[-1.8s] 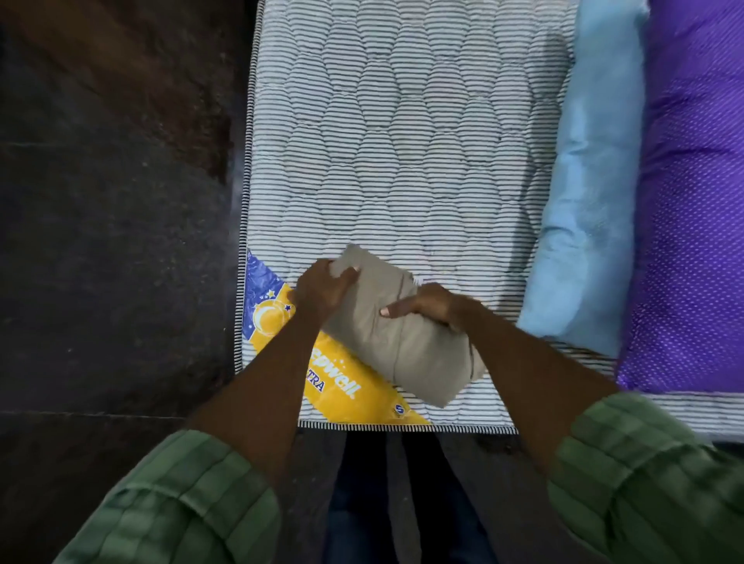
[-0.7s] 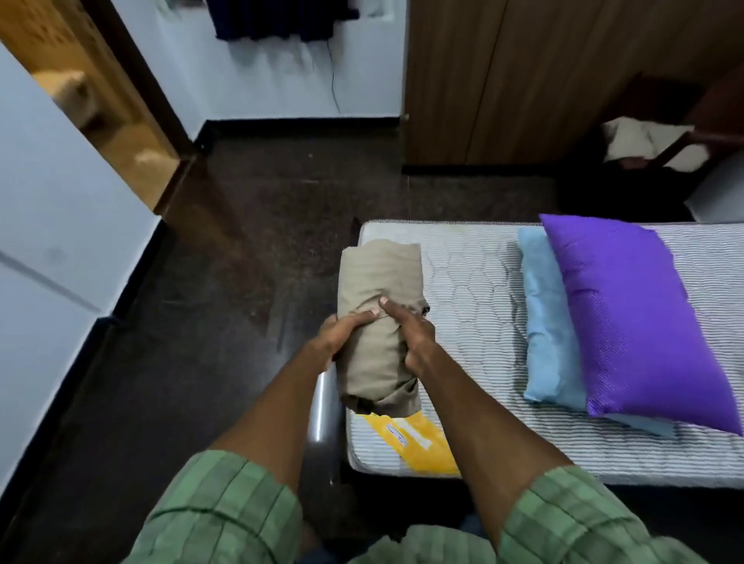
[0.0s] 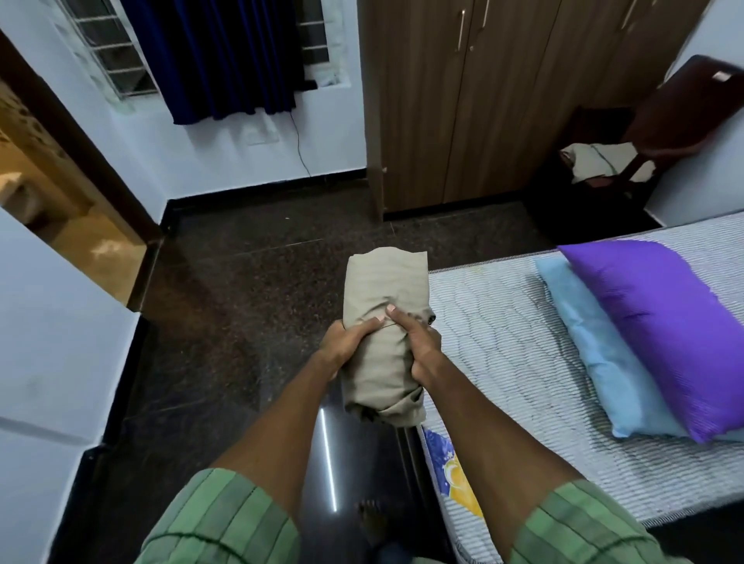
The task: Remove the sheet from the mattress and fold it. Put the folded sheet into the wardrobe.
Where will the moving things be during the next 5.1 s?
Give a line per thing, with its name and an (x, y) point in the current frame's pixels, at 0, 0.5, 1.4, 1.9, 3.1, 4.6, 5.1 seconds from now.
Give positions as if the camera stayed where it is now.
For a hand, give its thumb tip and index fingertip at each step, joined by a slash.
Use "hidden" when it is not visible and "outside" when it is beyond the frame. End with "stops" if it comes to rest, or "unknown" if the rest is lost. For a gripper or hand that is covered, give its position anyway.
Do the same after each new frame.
folded beige sheet: (386, 334) (362, 205) (383, 102) (443, 69) (500, 73) (448, 65) (422, 29)
wooden wardrobe door: (418, 105) (418, 105) (418, 105) (418, 105) (419, 4) (309, 27) (309, 27)
left hand: (384, 320)/(375, 325) (360, 189)/(355, 202) (380, 74)/(378, 101) (442, 39)/(434, 63) (484, 34)/(468, 44) (446, 45)/(439, 60) (422, 6)/(412, 26)
right hand: (385, 311)/(394, 320) (361, 181)/(369, 191) (380, 78)/(389, 93) (443, 44)/(449, 60) (504, 54)/(498, 64) (450, 45)/(447, 57) (432, 12)/(429, 20)

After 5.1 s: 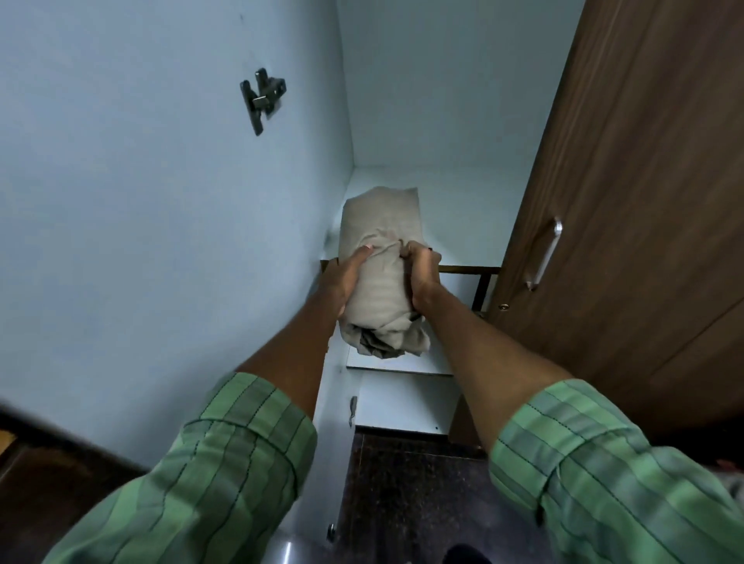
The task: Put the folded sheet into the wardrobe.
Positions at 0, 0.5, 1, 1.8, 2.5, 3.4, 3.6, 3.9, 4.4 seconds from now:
folded beige sheet: (382, 271) (385, 194) (381, 182) (387, 181) (387, 181) (387, 181) (387, 181) (387, 181) hidden
wooden wardrobe door: (128, 233) (128, 233) (128, 233) (128, 233) (128, 233) (237, 284) (303, 268) (362, 216) (379, 172)
left hand: (374, 244)/(365, 259) (381, 168)/(366, 180) (377, 194)/(374, 178) (352, 277)/(361, 261) (223, 405)/(249, 358) (221, 446)/(251, 437) (355, 387)/(372, 405) (467, 325)/(456, 342) (493, 272)/(476, 275)
right hand: (399, 254)/(403, 255) (399, 176)/(400, 183) (371, 196)/(378, 180) (362, 269)/(370, 261) (258, 381)/(273, 356) (314, 502)/(329, 423) (404, 461)/(411, 407) (511, 361)/(520, 374) (499, 323)/(508, 282)

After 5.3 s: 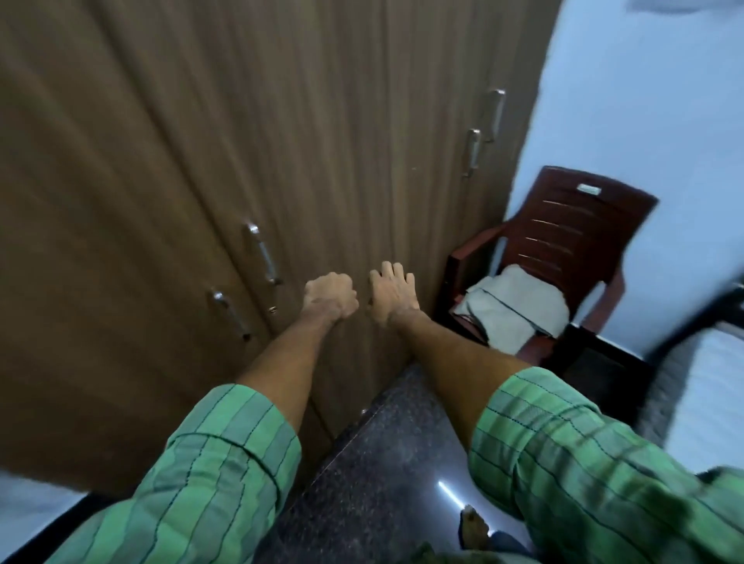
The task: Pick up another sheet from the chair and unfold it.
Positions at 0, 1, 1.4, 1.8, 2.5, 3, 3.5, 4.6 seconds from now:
beige striped sheet: (514, 307) (514, 307) (514, 307) (512, 306) (537, 279) (667, 284) outside outside
left hand: (354, 292)/(344, 293) (530, 267)/(530, 267) (511, 282)/(506, 278) (504, 294)/(483, 282) (538, 255)/(527, 267) (688, 252)/(673, 256) outside outside
right hand: (367, 301)/(373, 282) (539, 272)/(549, 270) (521, 293)/(531, 300) (513, 292)/(531, 315) (552, 264)/(557, 281) (722, 264)/(701, 266) outside outside

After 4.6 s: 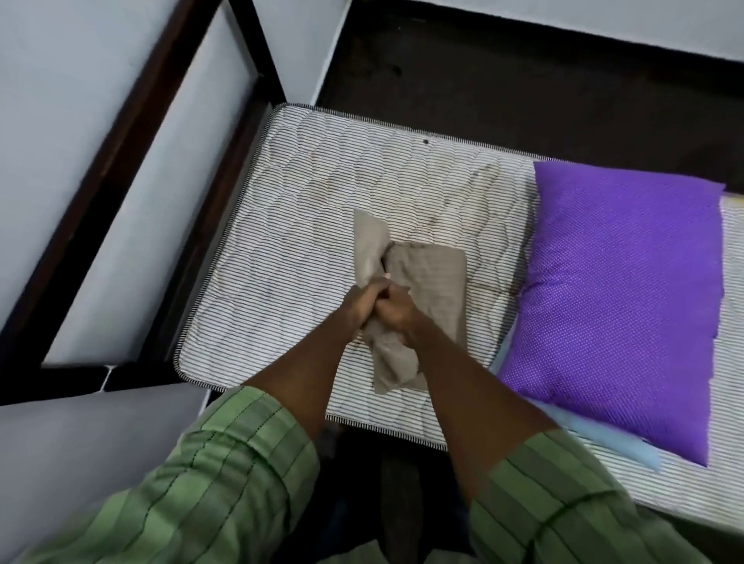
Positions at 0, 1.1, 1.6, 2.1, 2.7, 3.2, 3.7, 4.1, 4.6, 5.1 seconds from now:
beige striped sheet: (413, 300) (371, 299) (374, 305) (398, 305) (399, 303) (404, 307) (412, 304) (408, 296) (425, 317) (457, 305)
left hand: (387, 281)/(386, 297) (381, 327)/(377, 319) (440, 315)/(440, 307) (466, 329)/(464, 331) (393, 340)/(383, 328) (316, 324)/(287, 309) (322, 296)/(319, 296) (325, 274)/(330, 283) (385, 264)/(389, 255) (445, 193)/(431, 200)
right hand: (371, 297)/(372, 295) (384, 323)/(407, 302) (429, 292)/(443, 290) (470, 332)/(474, 330) (422, 347)/(435, 313) (349, 337)/(356, 310) (312, 319)/(339, 291) (332, 301)/(338, 300) (416, 270)/(411, 264) (455, 202)/(440, 198)

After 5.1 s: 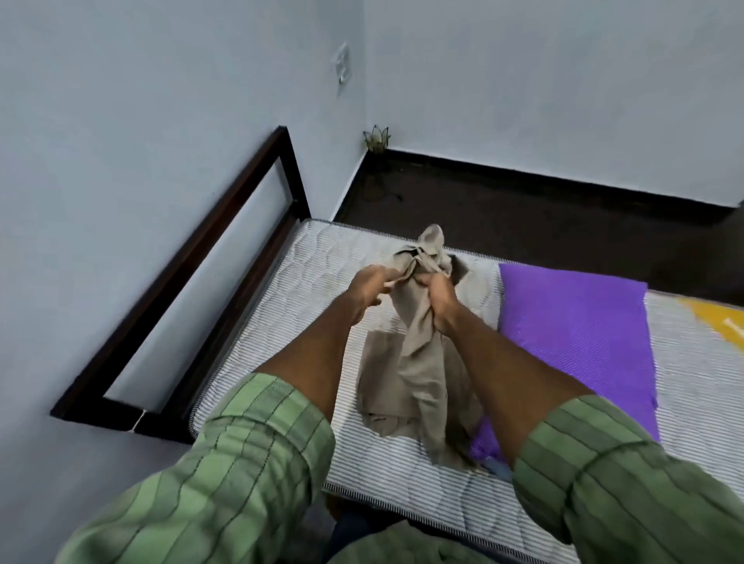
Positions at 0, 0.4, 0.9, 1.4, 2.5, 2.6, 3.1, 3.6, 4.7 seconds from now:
beige striped sheet: (421, 355) (430, 327) (413, 309) (414, 321) (403, 311) (402, 315) (402, 330) (385, 349) (364, 400)
left hand: (404, 273)/(396, 277) (426, 248)/(413, 239) (409, 186)/(390, 191) (417, 275)/(409, 291) (377, 335)/(371, 331) (381, 344)/(368, 341) (383, 366)/(372, 361) (350, 410)/(347, 414) (297, 515)/(280, 519)
right hand: (416, 281)/(408, 279) (427, 197)/(417, 203) (391, 221)/(389, 222) (386, 234)/(380, 238) (381, 337)/(395, 335) (379, 358)/(391, 344) (380, 371)/(387, 350) (367, 420)/(366, 407) (301, 535)/(300, 542)

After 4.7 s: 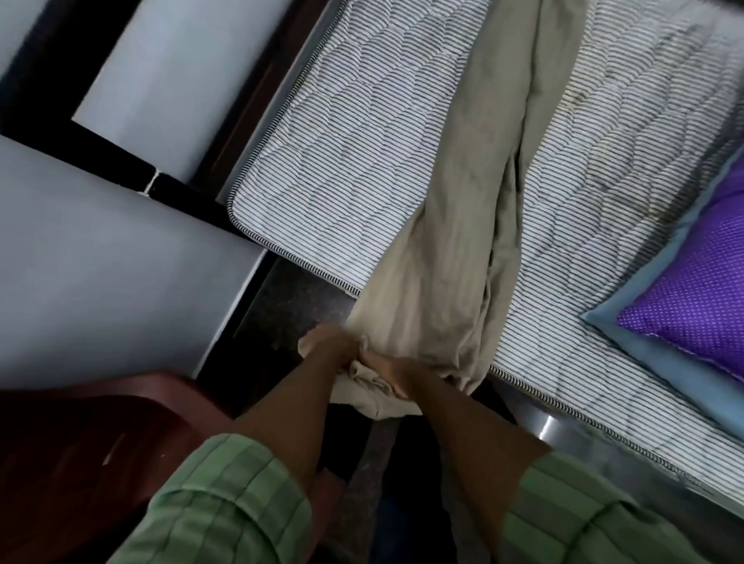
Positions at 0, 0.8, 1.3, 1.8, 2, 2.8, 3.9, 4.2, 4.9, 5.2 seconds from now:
beige striped sheet: (465, 221) (467, 221) (473, 209) (475, 199) (454, 199) (430, 202) (436, 213) (444, 200) (488, 214) (506, 217)
left hand: (354, 338)/(333, 336) (404, 286)/(402, 289) (400, 255)/(400, 264) (383, 255)/(393, 271) (346, 230)/(352, 238) (310, 252)/(311, 241) (336, 282)/(324, 255) (334, 259)/(336, 269) (433, 272)/(422, 271) (472, 275)/(473, 284)
right hand: (357, 359)/(355, 364) (438, 289)/(476, 284) (426, 275)/(425, 281) (403, 263)/(419, 275) (395, 259)/(404, 278) (373, 289)/(368, 278) (398, 313)/(412, 310) (352, 246)/(362, 264) (479, 276)/(472, 268) (494, 268)/(493, 279)

